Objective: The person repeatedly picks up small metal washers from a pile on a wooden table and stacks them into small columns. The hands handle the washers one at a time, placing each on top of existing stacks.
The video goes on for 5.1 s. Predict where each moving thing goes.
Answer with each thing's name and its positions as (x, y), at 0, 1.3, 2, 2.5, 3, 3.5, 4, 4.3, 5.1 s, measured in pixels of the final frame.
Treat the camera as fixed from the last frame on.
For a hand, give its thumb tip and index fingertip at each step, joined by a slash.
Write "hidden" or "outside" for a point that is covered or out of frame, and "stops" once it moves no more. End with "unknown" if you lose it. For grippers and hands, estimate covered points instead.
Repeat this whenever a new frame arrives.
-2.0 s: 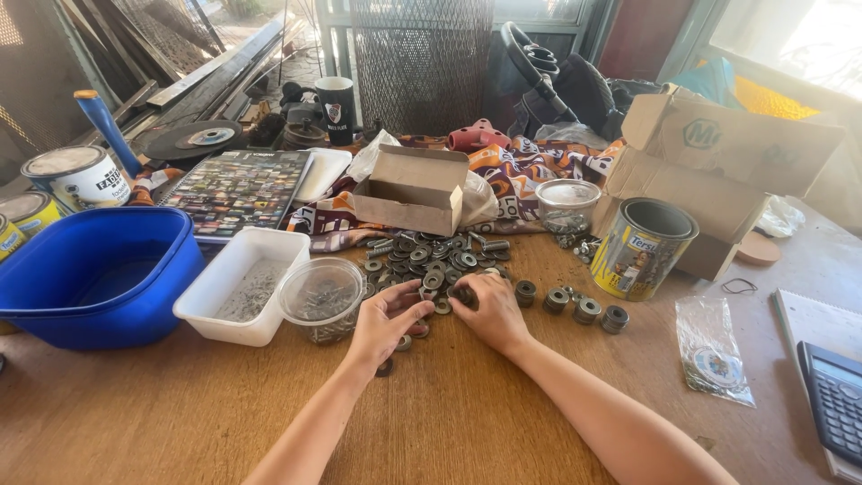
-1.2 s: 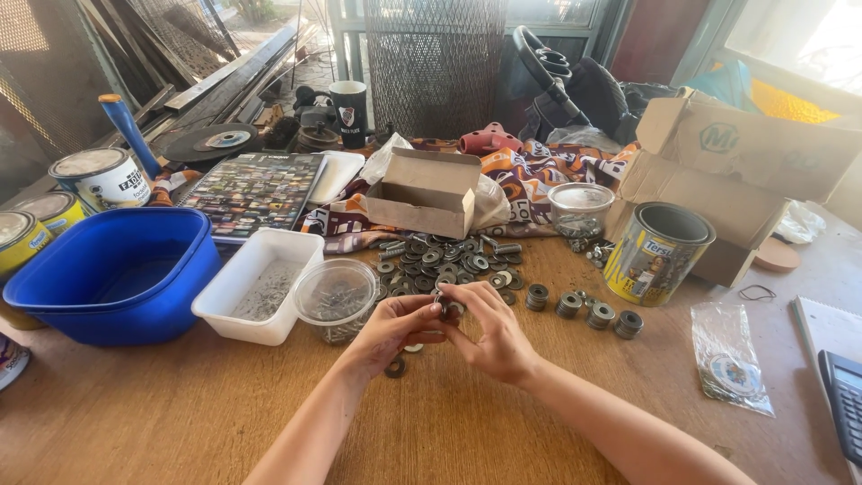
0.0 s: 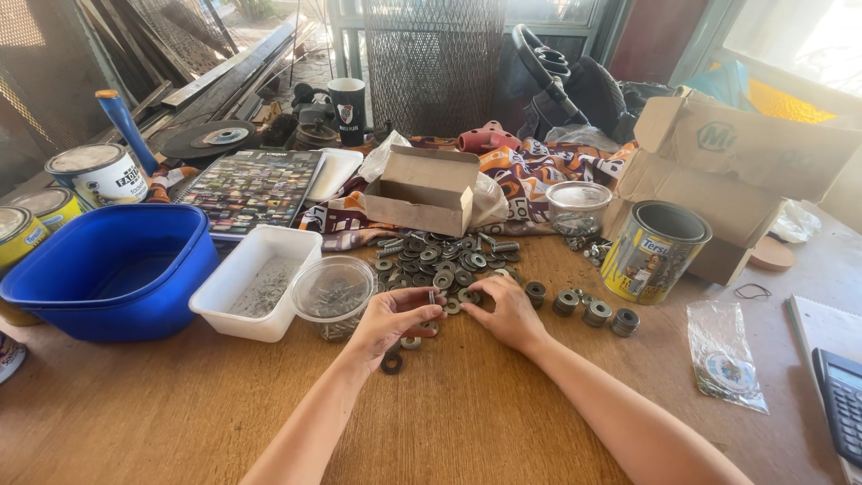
left hand: (444, 311)/(439, 291) (447, 306)/(451, 301) (444, 310)/(439, 293) (447, 314)/(441, 299) (444, 304)/(444, 296) (449, 317)/(449, 306) (444, 309)/(438, 299) stops
right hand: (467, 305)/(468, 290) (439, 324)/(441, 293) (468, 304)/(459, 284) (470, 305)/(471, 298) (443, 317)/(446, 293) (437, 326)/(435, 297) (472, 289)/(465, 279) (472, 304)/(473, 301) (442, 321)/(448, 307)

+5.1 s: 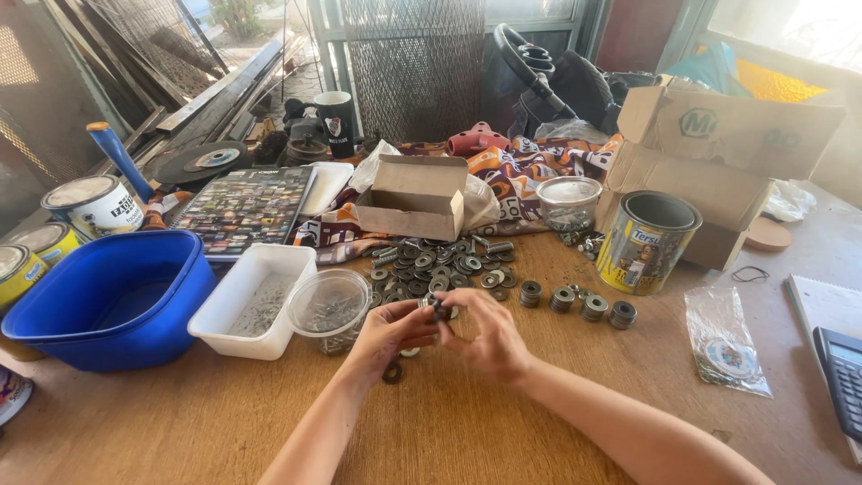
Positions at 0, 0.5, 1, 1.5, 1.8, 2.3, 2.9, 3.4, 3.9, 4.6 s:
stack of metal washers: (434, 304) (429, 309) (431, 318) (419, 303) (425, 307) (420, 304) (418, 301) (424, 304) (433, 322) (422, 309)
left hand: (438, 310)/(436, 304) (439, 317)/(440, 309) (441, 332)/(441, 316) (433, 316)/(429, 301) (437, 320)/(432, 306) (433, 315)/(429, 304) (429, 308)/(426, 302) (433, 314)/(432, 306) (441, 337)/(440, 321) (439, 322)/(433, 309)
right hand: (436, 327)/(441, 313) (429, 337)/(431, 297) (430, 338)/(429, 309) (450, 316)/(440, 294) (443, 309)/(433, 298) (441, 307)/(444, 302) (437, 323)/(435, 312) (433, 327)/(438, 311) (428, 342)/(421, 305) (429, 359)/(427, 288)

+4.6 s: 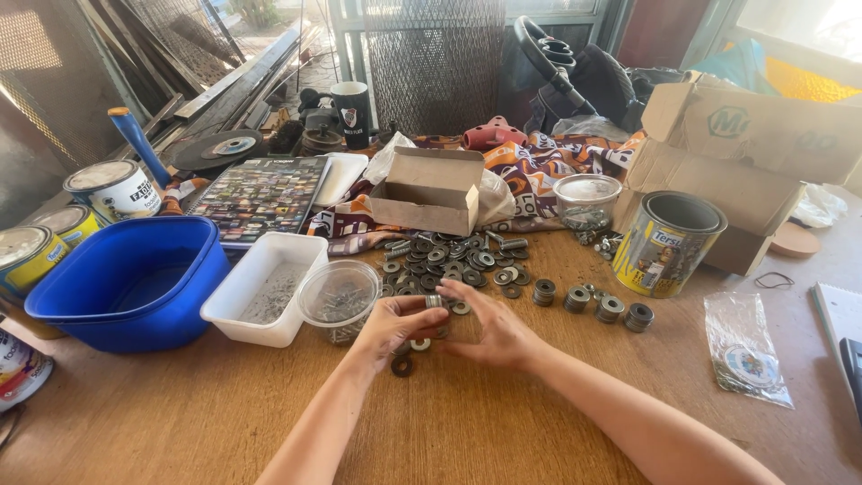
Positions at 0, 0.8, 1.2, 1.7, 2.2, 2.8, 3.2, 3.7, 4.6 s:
stack of metal washers: (434, 302) (434, 300) (438, 301) (444, 313) (445, 317) (430, 297) stops
left hand: (450, 316)/(444, 303) (446, 311)/(443, 302) (448, 311)/(447, 303) (453, 321)/(453, 312) (457, 324)/(458, 318) (443, 310)/(439, 303) (446, 312)/(441, 303) (442, 300)/(438, 298) (441, 305)/(438, 300)
right hand: (439, 352)/(439, 281) (456, 296)/(461, 286) (443, 325)/(444, 284) (441, 335)/(432, 301) (443, 337)/(432, 306) (469, 312)/(457, 285) (452, 302)/(448, 292) (446, 305)/(451, 279) (470, 293)/(464, 275)

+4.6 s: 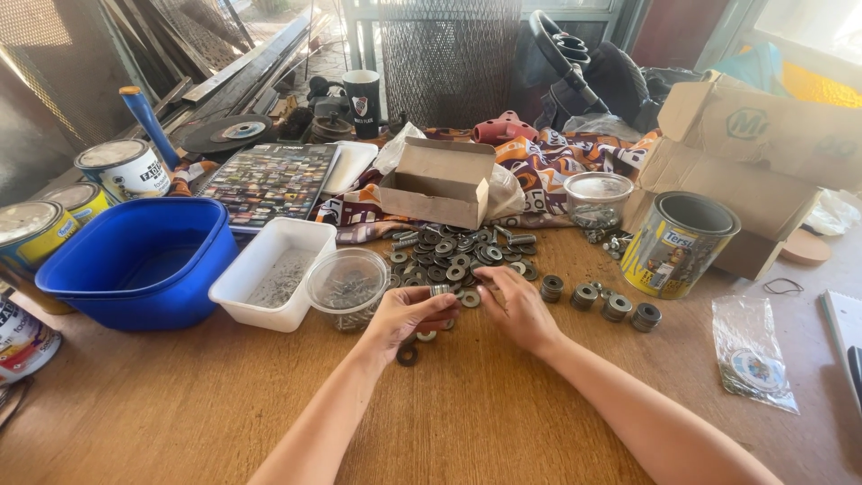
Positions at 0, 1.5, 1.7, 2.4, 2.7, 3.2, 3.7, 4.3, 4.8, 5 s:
stack of metal washers: (439, 291) (444, 288) (442, 287) (439, 289) (440, 291) (447, 292) (448, 292) (471, 309) (495, 312) (522, 304)
left hand: (454, 301)/(449, 295) (455, 294)/(454, 292) (457, 295)/(453, 291) (455, 297)/(449, 294) (455, 299)/(449, 295) (461, 296)/(455, 294) (457, 297)/(457, 297) (472, 305)/(478, 314) (482, 309)/(484, 326) (473, 297)/(478, 312)
right hand: (481, 290)/(476, 271) (459, 303)/(457, 270) (470, 294)/(463, 272) (459, 316)/(462, 309) (463, 317)/(466, 306) (463, 313)/(460, 287) (460, 322)/(452, 274) (456, 328)/(442, 298) (482, 333)/(476, 318) (513, 322)/(513, 307)

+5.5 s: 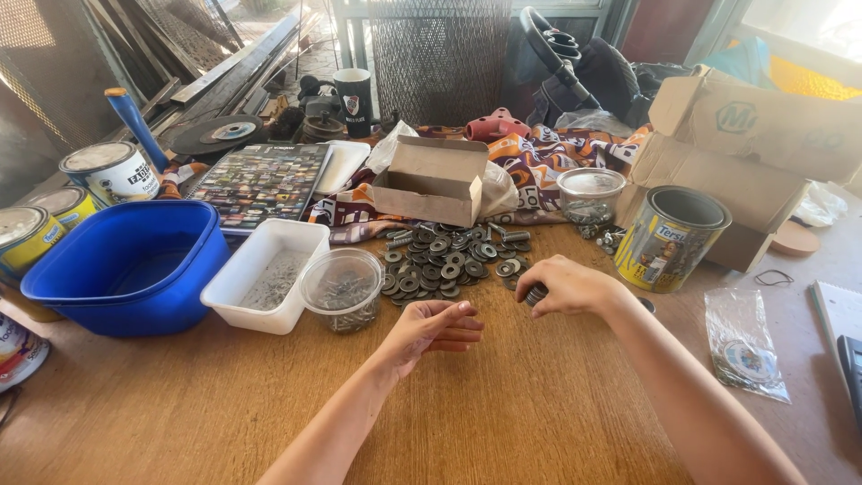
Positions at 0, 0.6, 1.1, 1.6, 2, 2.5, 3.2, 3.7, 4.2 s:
small stack of metal washers: hidden hidden hidden hidden hidden hidden (512, 267) (505, 268) (491, 261)
left hand: (471, 302)/(475, 314) (473, 306)/(474, 312) (474, 308)/(474, 312) (475, 311)/(473, 310) (475, 313)/(473, 311) (470, 309)/(467, 307) (461, 329)/(453, 317) (457, 332)/(450, 320) (461, 320)/(458, 308)
right hand: (530, 316)/(518, 299) (532, 325)/(518, 310) (534, 318)/(521, 313) (541, 318)/(526, 313) (534, 316)/(520, 300) (548, 281)/(539, 256) (509, 280)/(503, 266) (498, 282)/(504, 269) (479, 277)/(488, 259)

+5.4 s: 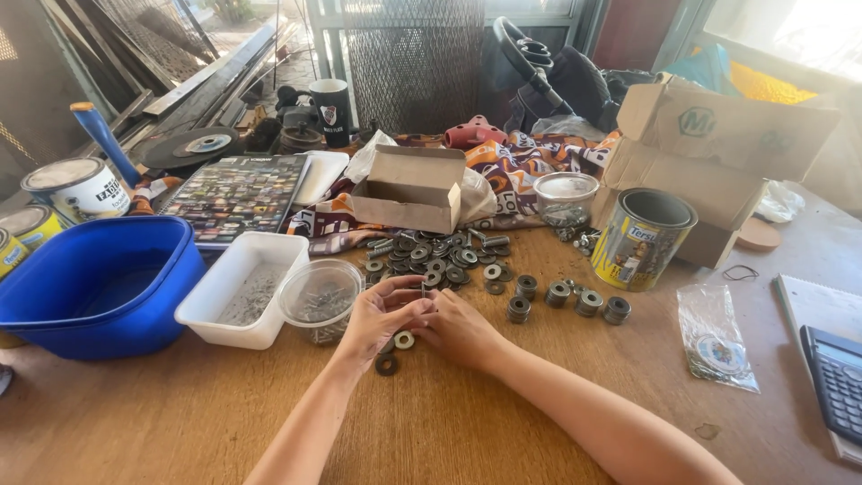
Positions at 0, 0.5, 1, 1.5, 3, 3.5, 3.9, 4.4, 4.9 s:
small stack of metal washers: (427, 291) (429, 295) (442, 302) (443, 303) (424, 297) stops
metal washer: hidden hidden hidden hidden hidden (440, 302) (431, 328) (422, 347) (434, 333)
left hand: (432, 304)/(424, 280) (433, 306)/(425, 287) (442, 306)/(442, 294) (441, 309)/(444, 298) (432, 308)/(426, 293) stops
right hand: (412, 336)/(418, 328) (441, 341)/(435, 306) (438, 320)/(447, 292) (434, 325)/(445, 288) (427, 336)/(429, 327) (437, 311)/(440, 304) (442, 309)/(437, 303) (416, 362)/(422, 335) (432, 342)/(428, 335)

